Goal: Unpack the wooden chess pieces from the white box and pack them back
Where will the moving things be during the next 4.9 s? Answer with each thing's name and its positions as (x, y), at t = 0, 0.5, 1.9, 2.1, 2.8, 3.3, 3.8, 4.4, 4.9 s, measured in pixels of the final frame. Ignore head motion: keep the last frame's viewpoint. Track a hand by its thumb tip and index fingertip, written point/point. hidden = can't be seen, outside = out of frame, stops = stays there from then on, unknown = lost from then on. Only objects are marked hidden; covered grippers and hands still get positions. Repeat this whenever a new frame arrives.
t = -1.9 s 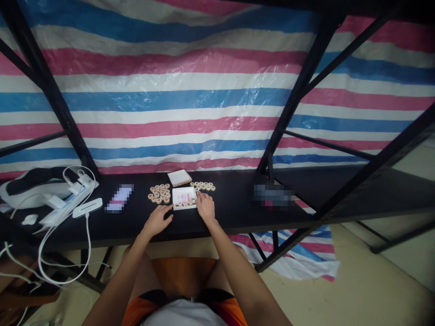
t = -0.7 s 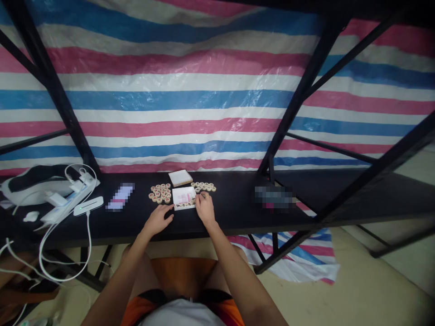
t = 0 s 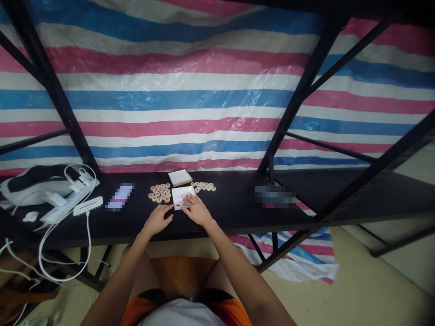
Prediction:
round wooden chess piece: (197, 189) (197, 189) (204, 195) (203, 194) (189, 198) stops
right hand: (182, 208)/(182, 200) (183, 206)/(182, 201) (205, 195)/(203, 195) (205, 198)/(201, 194) (190, 199)/(189, 198) (187, 202)/(187, 199) (190, 201)/(190, 202) (187, 202)/(189, 204) (187, 202)/(186, 197)

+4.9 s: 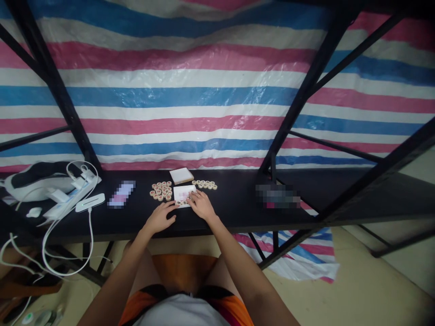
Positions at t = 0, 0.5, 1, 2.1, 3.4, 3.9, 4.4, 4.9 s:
round wooden chess piece: (210, 187) (210, 187) (210, 187) (205, 188) (187, 193) (184, 197) hidden hidden
round wooden chess piece: (215, 187) (214, 187) (212, 195) hidden hidden hidden hidden hidden
right hand: (187, 200)/(187, 195) (213, 194)/(211, 185) (215, 195)/(215, 194) (203, 189)/(202, 183) (188, 193)/(188, 195) (181, 200)/(181, 202) (207, 190)/(205, 182) (205, 193)/(203, 186)

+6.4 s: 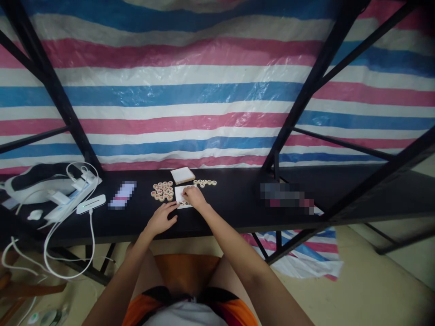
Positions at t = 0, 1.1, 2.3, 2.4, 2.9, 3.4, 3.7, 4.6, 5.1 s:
round wooden chess piece: (203, 186) (203, 186) (203, 186) (203, 186) (203, 186) (203, 186) (203, 186) (204, 186) (180, 200)
right hand: (184, 195)/(184, 196) (189, 198)/(183, 195) (195, 195)/(189, 196) (194, 195)/(188, 195) (189, 201)/(184, 203) (191, 200)/(187, 203) (192, 198)/(184, 196) (204, 189)/(203, 187) (179, 200)/(180, 202)

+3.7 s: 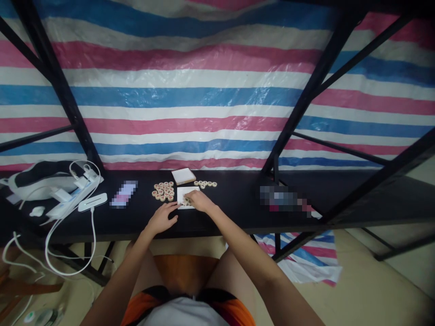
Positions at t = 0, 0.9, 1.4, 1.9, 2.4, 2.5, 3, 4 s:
round wooden chess piece: (214, 184) (214, 184) (214, 184) (214, 185) (201, 187) (187, 191) (183, 195) hidden
round wooden chess piece: (203, 187) (205, 187) (181, 200) hidden hidden hidden hidden hidden
right hand: (192, 198)/(184, 196) (204, 190)/(203, 188) (180, 200)/(180, 202) (214, 190)/(213, 184) (204, 189)/(203, 187) (189, 192)/(188, 190) (182, 193)/(183, 195) (210, 192)/(206, 190)

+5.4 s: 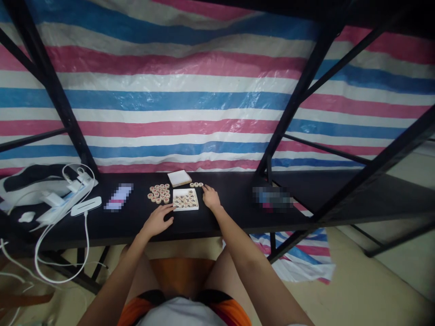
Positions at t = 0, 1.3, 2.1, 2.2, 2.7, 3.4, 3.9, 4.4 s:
round wooden chess piece: (196, 184) (196, 184) (196, 184) (196, 184) (196, 184) (197, 184) (201, 188) (182, 190)
round wooden chess piece: (201, 185) (205, 193) (190, 187) (187, 189) (187, 192) hidden hidden hidden
right hand: (205, 193)/(202, 186) (205, 194)/(205, 193) (191, 189)/(191, 187) (187, 192)/(186, 190) (186, 194)/(186, 194) (200, 190)/(196, 182) (201, 189)/(201, 188) (181, 194)/(181, 192)

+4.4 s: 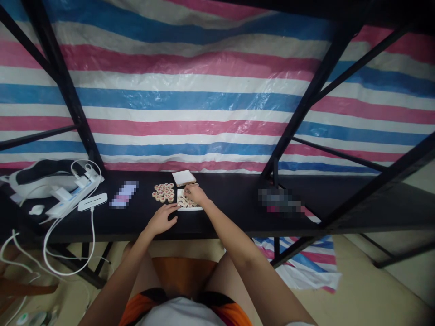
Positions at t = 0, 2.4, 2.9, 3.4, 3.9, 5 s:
round wooden chess piece: hidden (207, 193) (186, 191) (182, 194) stops
right hand: (185, 193)/(185, 191) (207, 194)/(205, 192) (187, 192)/(186, 189) (183, 196)/(183, 194) (182, 193)/(182, 192) (199, 189)/(197, 188)

